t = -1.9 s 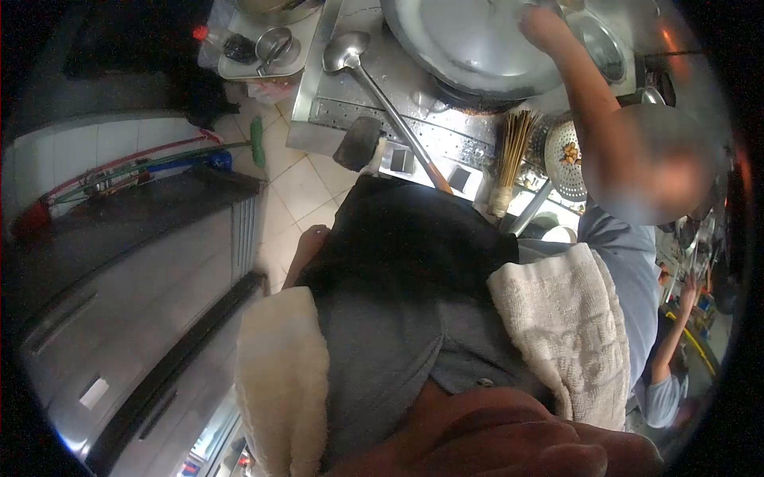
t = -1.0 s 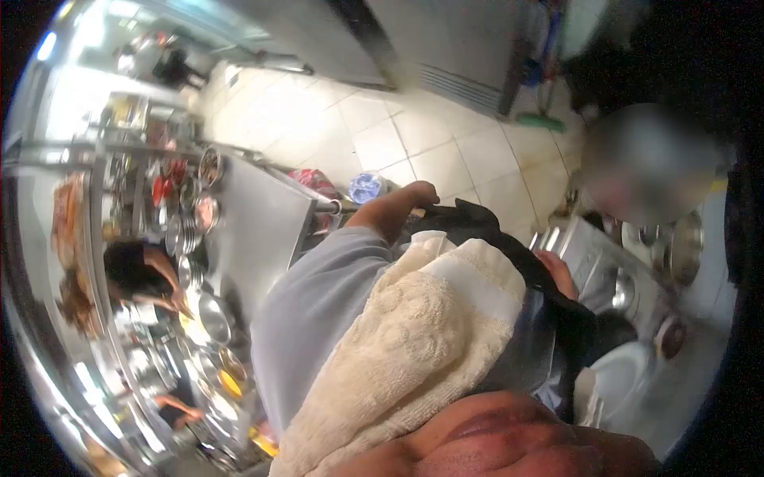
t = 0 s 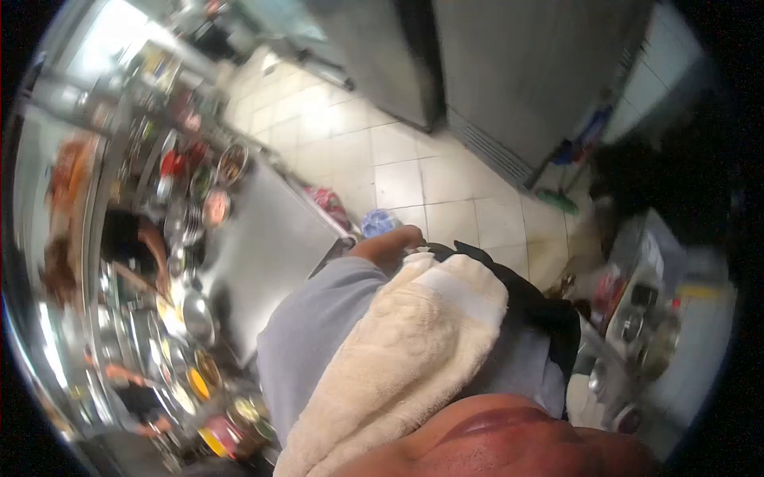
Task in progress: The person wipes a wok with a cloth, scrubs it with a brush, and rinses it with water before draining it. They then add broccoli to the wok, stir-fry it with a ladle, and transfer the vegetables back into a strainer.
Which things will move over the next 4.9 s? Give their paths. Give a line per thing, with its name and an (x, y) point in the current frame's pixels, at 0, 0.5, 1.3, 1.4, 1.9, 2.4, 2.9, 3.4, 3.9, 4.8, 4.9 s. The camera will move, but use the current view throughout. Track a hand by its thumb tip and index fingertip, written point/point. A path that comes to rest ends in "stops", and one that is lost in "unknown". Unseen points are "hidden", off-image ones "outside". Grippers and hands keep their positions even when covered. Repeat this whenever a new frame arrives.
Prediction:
large metal wok lid: (564, 464) (564, 464) (564, 464) (556, 469) (550, 462) outside outside (496, 447) (434, 362) (384, 390) (384, 387)
left hand: (414, 250)/(423, 249) (470, 235)/(470, 235) (500, 281)/(502, 280) (502, 282)/(503, 281) (503, 302)/(501, 293) (482, 296)/(483, 292) (520, 286)/(519, 284) (558, 232)/(558, 234) (556, 229)/(555, 231) (524, 234)/(526, 232) (515, 228)/(518, 226)
right hand: (530, 308)/(530, 308) (536, 369)/(535, 366) outside outside outside outside outside (430, 475)/(429, 469) (398, 368)/(395, 362) (367, 385)/(369, 382) (371, 389)/(372, 386)

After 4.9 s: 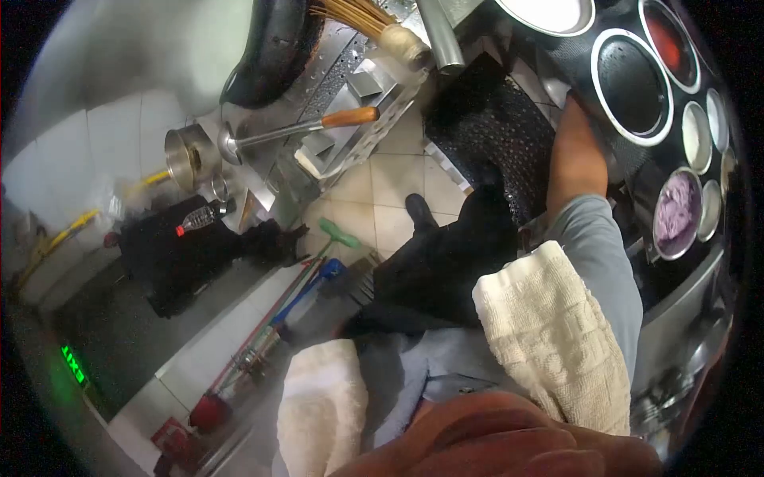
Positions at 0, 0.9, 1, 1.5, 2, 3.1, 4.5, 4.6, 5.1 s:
steel ladle with wooden handle: (292, 130) (292, 130) (292, 130) (262, 143) (161, 207) (261, 143) (165, 14) (152, 11) outside
dark grey cloth: (292, 185) (292, 185) (292, 185) (276, 185) (193, 189) (252, 207) (257, 120) (246, 98) (246, 93)
black wok: (239, 48) (239, 48) (239, 48) (239, 48) (239, 48) (239, 48) (239, 48) (236, 29) (241, 29)
left hand: (352, 315)/(351, 311) (292, 225)/(296, 223) (275, 200)/(277, 199) (254, 195)/(258, 188) (170, 224)/(169, 202) (240, 219)/(239, 204) (227, 129)/(238, 111) (216, 114)/(231, 94) (213, 114)/(231, 94)
right hand: (571, 80)/(569, 82) (356, 181)/(343, 172) (315, 175)/(308, 166) (279, 162)/(280, 152) (161, 182)/(172, 166) (311, 121)/(313, 110) (221, 17)/(235, 6) (200, 8)/outside outside

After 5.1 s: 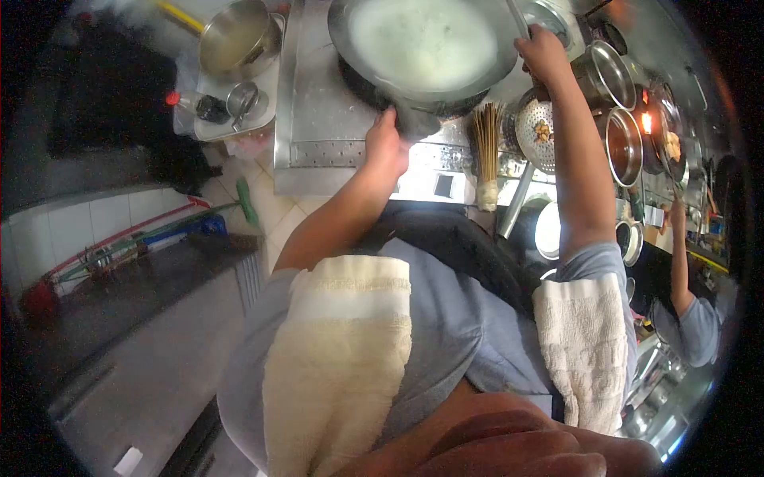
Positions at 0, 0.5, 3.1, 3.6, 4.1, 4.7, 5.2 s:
steel ladle with wooden handle: (521, 26) (513, 49) hidden hidden hidden hidden (573, 89)
dark grey cloth: (411, 117) (409, 113) hidden hidden (538, 155) (416, 155) (401, 117)
black wok: (423, 41) (421, 42) hidden hidden (623, 184) (485, 94) (455, 40)
left hand: (387, 103)/(401, 100) (392, 83)/(409, 86) unknown
right hand: (517, 38)/(524, 38) (504, 61)/(511, 58) unknown

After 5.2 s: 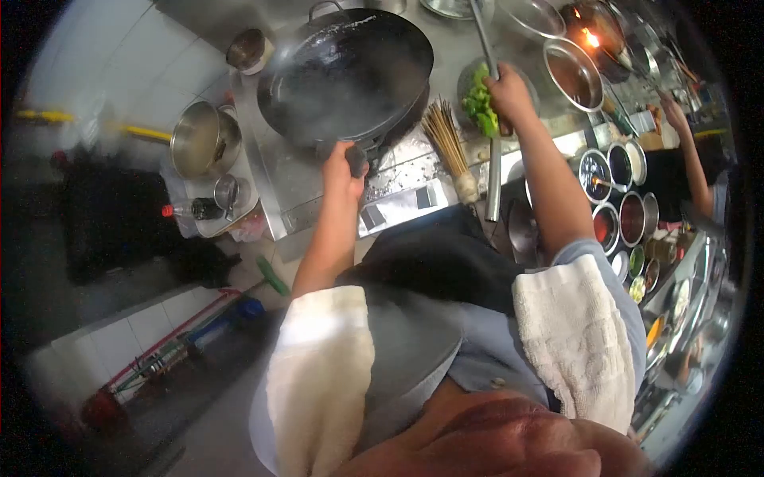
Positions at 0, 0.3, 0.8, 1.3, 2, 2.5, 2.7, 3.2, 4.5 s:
steel ladle with wooden handle: (486, 50) (482, 18) (503, 14) (471, 18) (485, 80) (453, 88) (470, 37) (468, 17) outside
dark grey cloth: (351, 157) (349, 149) (360, 144) (353, 152) (352, 150) (357, 147) (357, 148) (359, 153) (338, 219)
left hand: (351, 141)/(350, 143) (348, 132)/(351, 137) (352, 122)/(359, 126) (344, 135)/(355, 140) (342, 136)/(349, 133) (352, 129)/(355, 132) (359, 132)/(358, 134) (352, 137)/(363, 144) (336, 212)/(342, 209)
right hand: (486, 79)/(492, 67) (479, 42)/(483, 43) (502, 27)/(506, 32) (480, 18)/(481, 21) (529, 106)/(518, 109) (477, 138)/(477, 112) (480, 72)/(485, 55) (473, 13)/(475, 18) (474, 6)/(485, 3)

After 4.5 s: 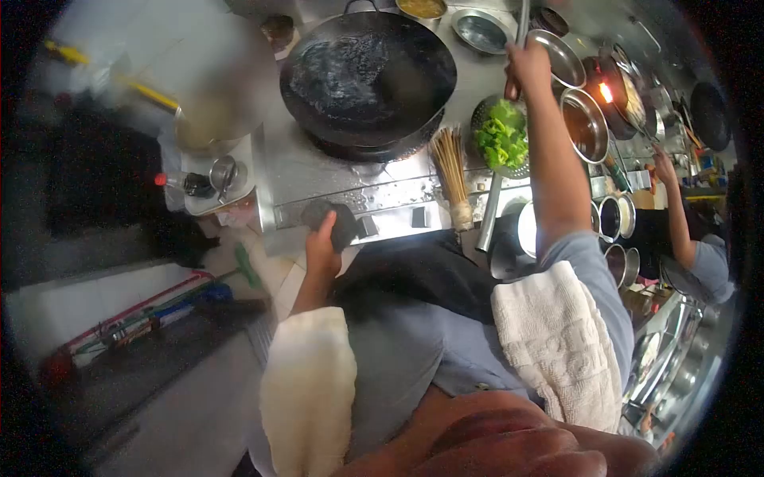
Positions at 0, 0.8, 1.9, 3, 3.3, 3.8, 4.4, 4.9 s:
steel ladle with wooden handle: (522, 26) (510, 48) (289, 184) stops
dark grey cloth: (334, 223) (333, 227) (308, 235) (377, 159) (372, 158) (376, 158) (372, 159) (367, 159)
black wok: (368, 79) (368, 79) (368, 79) (372, 92) (369, 90) (372, 94) stops
bamboo wok brush: (452, 176) (452, 176) (453, 174) (400, 78) (350, 91) (398, 86) (385, 111) (333, 104)
left hand: (334, 216)/(340, 214) (333, 218)/(336, 219) (314, 231)/(317, 228) (366, 147)/(374, 147) (364, 144)/(369, 144) (367, 143)/(374, 144) (362, 148)/(369, 148) (359, 146)/(367, 147)
right hand: (510, 45)/(520, 44) (496, 75)/(506, 64) (455, 202)/(472, 196) (413, 83)/(406, 76) (380, 103)/(375, 96) (420, 92)/(410, 78) (413, 106)/(388, 94) (377, 104)/(348, 88)

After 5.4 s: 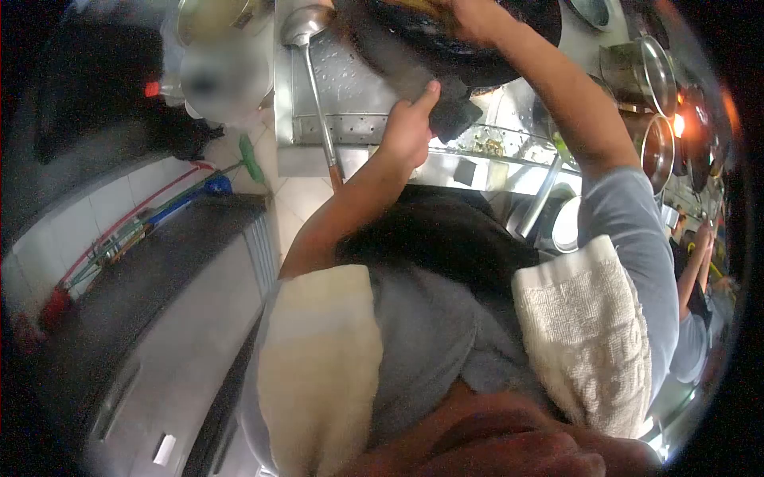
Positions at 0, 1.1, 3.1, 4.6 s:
black wok: (454, 30) outside hidden (450, 1)
bamboo wok brush: (424, 7) outside hidden outside
left hand: (435, 84)/(443, 89) (450, 88)/(450, 87) unknown
right hand: (458, 27)/(441, 3) (508, 25)/(507, 11) unknown

